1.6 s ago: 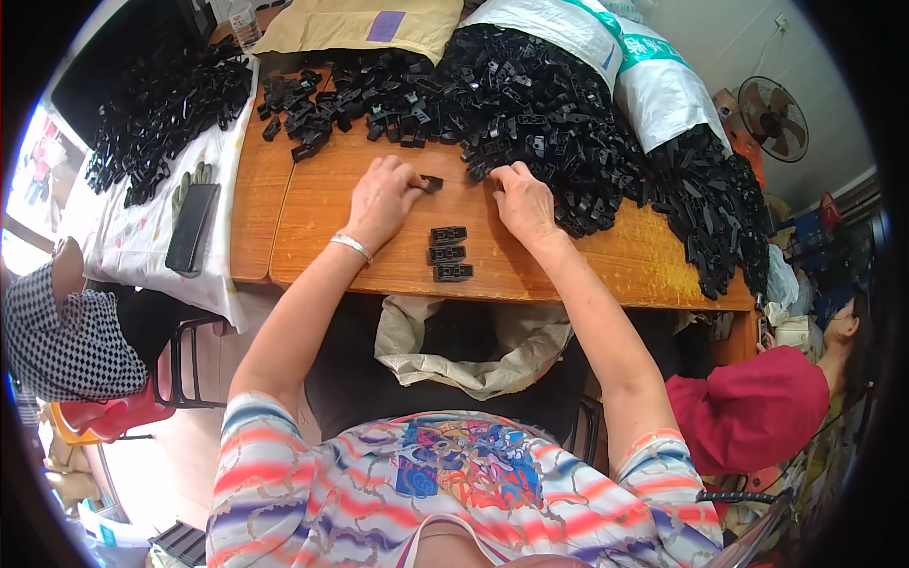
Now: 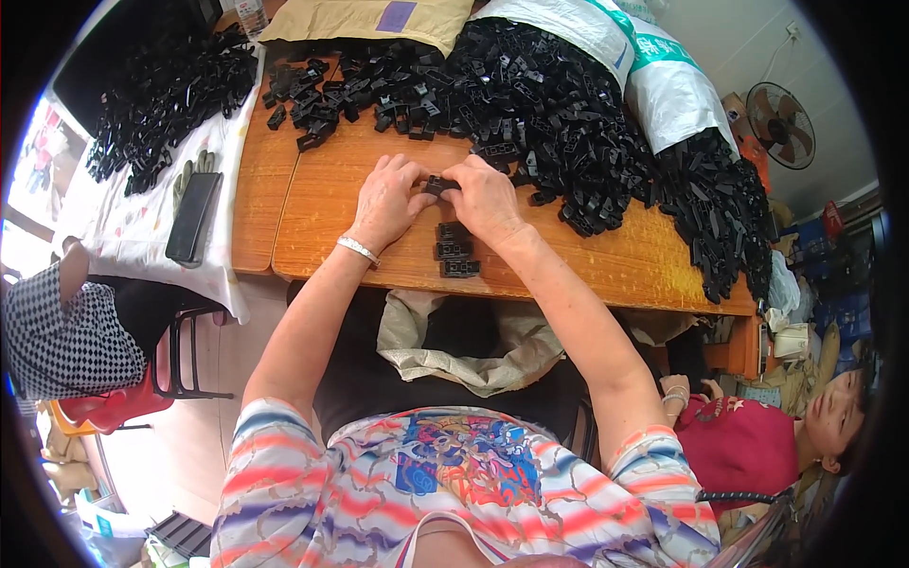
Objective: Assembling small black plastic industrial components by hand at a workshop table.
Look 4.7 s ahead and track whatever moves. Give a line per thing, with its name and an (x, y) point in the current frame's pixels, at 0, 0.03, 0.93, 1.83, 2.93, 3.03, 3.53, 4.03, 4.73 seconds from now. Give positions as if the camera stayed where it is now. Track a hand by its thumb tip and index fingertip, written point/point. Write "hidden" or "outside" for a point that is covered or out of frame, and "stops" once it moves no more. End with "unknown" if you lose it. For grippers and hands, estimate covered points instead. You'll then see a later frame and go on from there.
black plastic clip housing: (439, 186) (440, 186) (451, 216) stops
black plastic clip housing: hidden hidden hidden (413, 141) (448, 192) (449, 210) hidden hidden hidden
black plastic clip insert: hidden hidden hidden (488, 188) (461, 199) hidden hidden hidden hidden
black plastic clip housing: hidden hidden hidden hidden hidden hidden hidden (391, 115) (410, 147)
black plastic clip insert: hidden hidden hidden hidden hidden hidden (484, 168) (470, 192) (479, 196)
left hand: (428, 196)/(423, 178) (428, 196)/(424, 178) (437, 199)/(424, 198) (413, 148)/(403, 133) (459, 209)/(456, 179) (462, 220)/(459, 195) (447, 314)/(447, 293) (402, 126)/(385, 109) (414, 141)/(398, 133)
right hand: (446, 193)/(446, 176) (448, 193)/(447, 176) (467, 202)/(471, 191) (498, 197)/(498, 182) (453, 211)/(466, 195) (449, 224)/(468, 208) (491, 196)/(490, 180) (478, 196)/(475, 183) (474, 207)/(482, 188)

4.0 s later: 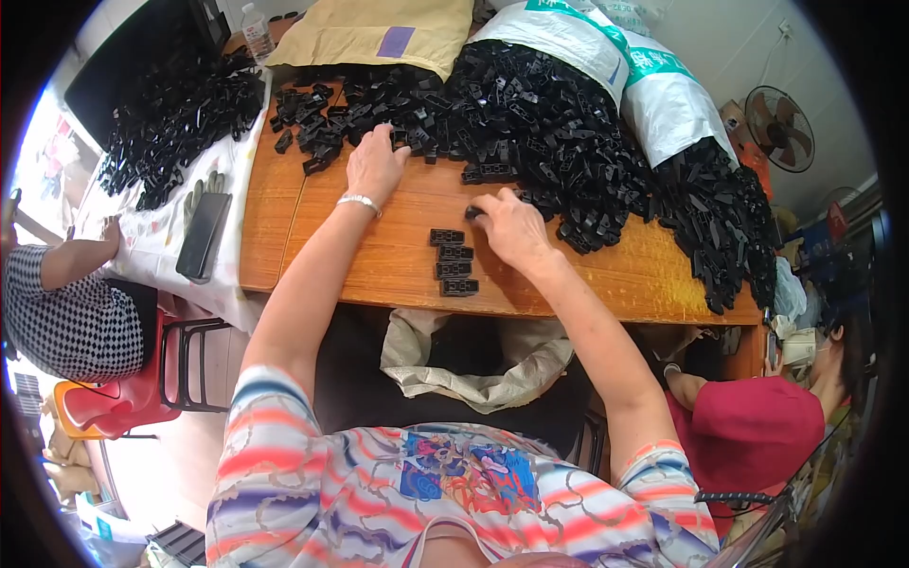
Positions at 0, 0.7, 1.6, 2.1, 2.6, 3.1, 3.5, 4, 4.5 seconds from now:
black plastic clip housing: (396, 139) (413, 170) (436, 211) (432, 247) (425, 337) hidden hidden hidden hidden
black plastic clip insert: (473, 213) (481, 217) (450, 217) hidden hidden hidden hidden hidden hidden
left hand: (406, 149)/(390, 133) (417, 164)/(403, 156) (432, 223)/(435, 202) (449, 250)/(451, 236) (441, 342)/(438, 325) (428, 360)/(427, 351) (290, 152)/(287, 143) (309, 95)/(301, 87) (296, 85)/(290, 75)
right hand: (480, 217)/(478, 204) (475, 228)/(483, 209) (449, 231)/(459, 215) (436, 269)/(458, 256) (443, 247)/(437, 225) (453, 340)/(449, 324) (509, 278)/(511, 266) (515, 287)/(512, 274) (521, 291)/(515, 276)

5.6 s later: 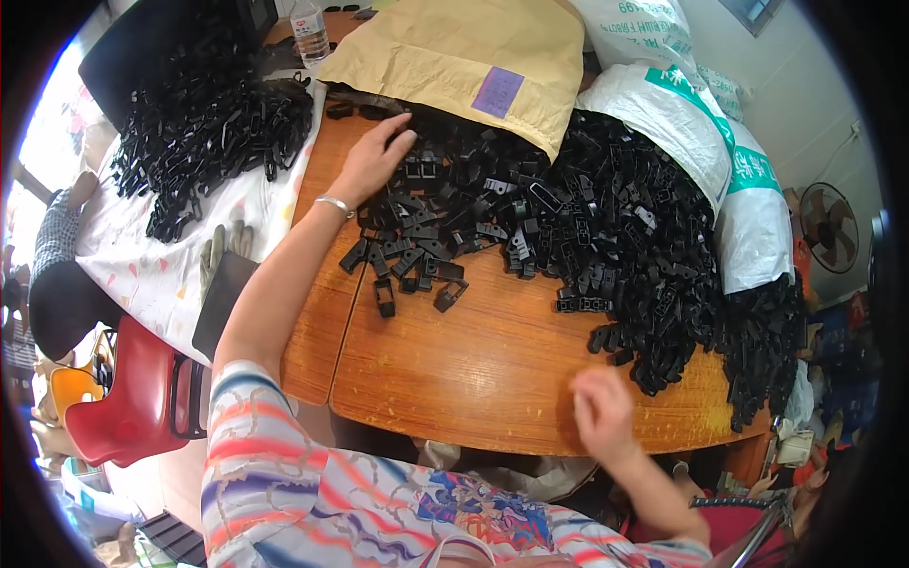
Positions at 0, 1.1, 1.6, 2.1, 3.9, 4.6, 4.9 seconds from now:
tan paper sack with purple label: (462, 62) (472, 74) (461, 67) (451, 66) outside outside (401, 15)
left hand: (406, 133)/(400, 115) (356, 123)/(362, 114) (395, 98)/(356, 69) (431, 124)/(395, 85) unknown
right hand: (585, 386)/(582, 379) (559, 16)/(578, 31) (565, 21)/(569, 28) outside (366, 78)/(363, 65) (355, 91)/(353, 80) (356, 102)/(354, 85)

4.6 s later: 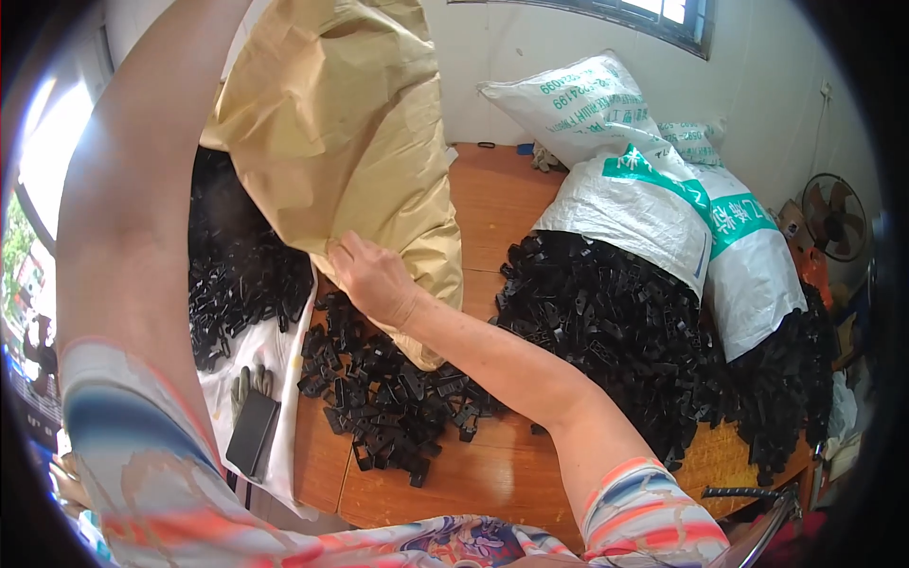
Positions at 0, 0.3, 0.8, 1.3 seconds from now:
tan paper sack with purple label: (348, 156) (383, 173) (368, 162) (360, 168)
left hand: outside outside/(535, 10) (240, 94)/(207, 116) (235, 125)/(233, 125)
right hand: (341, 266)/(338, 256) (344, 274)/(339, 260) (358, 265)/(352, 256) (364, 268)/(359, 252)

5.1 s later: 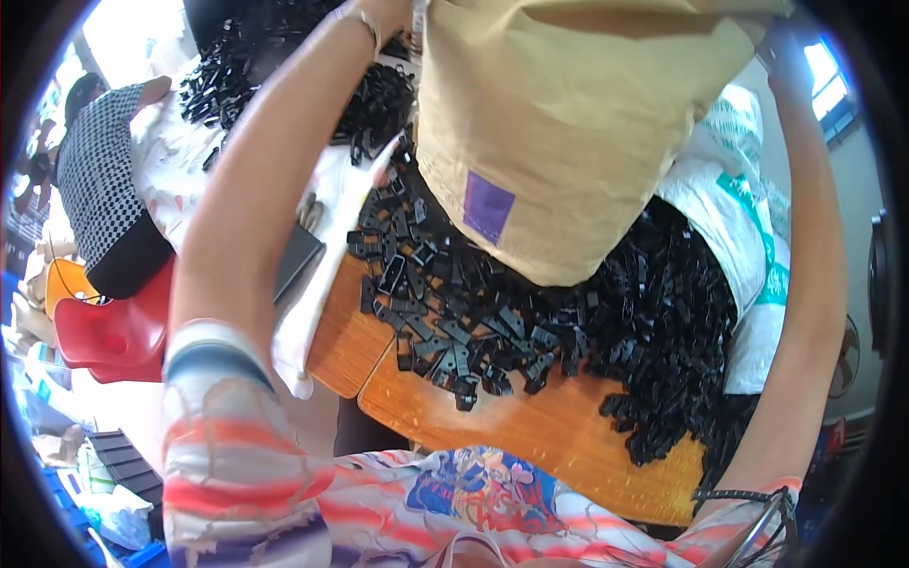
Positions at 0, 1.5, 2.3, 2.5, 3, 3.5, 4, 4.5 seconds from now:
tan paper sack with purple label: (561, 114) (668, 166) (663, 210) (642, 238) (669, 286) (720, 157) (706, 155) (647, 115)
left hand: outside (455, 51)/(457, 42) (459, 60)/(455, 42) (449, 63)/(442, 45) (495, 71)/(485, 55) (526, 118)/(506, 92) (520, 115)/(497, 88) (545, 118)/(518, 87)

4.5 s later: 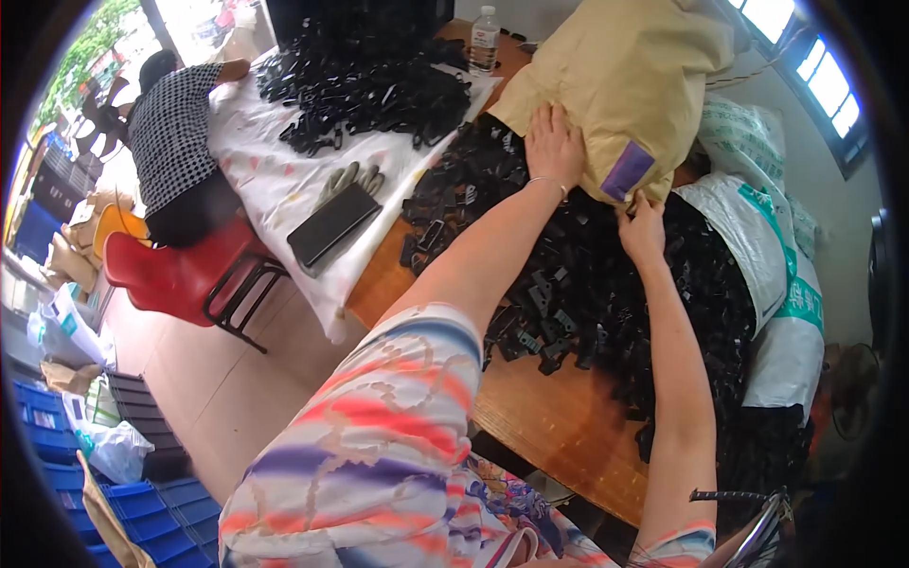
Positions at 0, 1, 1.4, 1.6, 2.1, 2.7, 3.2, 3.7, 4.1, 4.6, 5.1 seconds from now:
tan paper sack with purple label: (618, 88) (621, 304) (621, 304) (621, 304) (621, 304) (621, 304) (621, 304) (621, 304) (621, 304) (621, 304) hidden
black plastic clip housing: hidden hidden hidden (557, 395) (557, 395) (545, 399) (549, 418) stops
black plastic clip insert: hidden hidden hidden hidden hidden (614, 367) (586, 402) (577, 412) (572, 412) (554, 424) hidden
left hand: (574, 128)/(553, 101) (550, 148)/(543, 122) (468, 345)/(477, 315) (471, 364)/(478, 337) (496, 368)/(507, 355) (543, 402)/(546, 393) (532, 420)/(555, 404) (530, 415)/(556, 405) (528, 415)/(540, 400) (526, 415)/(538, 402) (542, 412)/(536, 403)
right hand: (618, 208)/(636, 187) (626, 223)/(628, 208) (606, 312)/(608, 301) (573, 372)/(572, 364) (584, 398)/(589, 389) (616, 372)/(618, 363) (595, 398)/(598, 396) (583, 420)/(592, 403) (574, 424)/(584, 411) (555, 430)/(559, 420) (551, 428)/(559, 417)

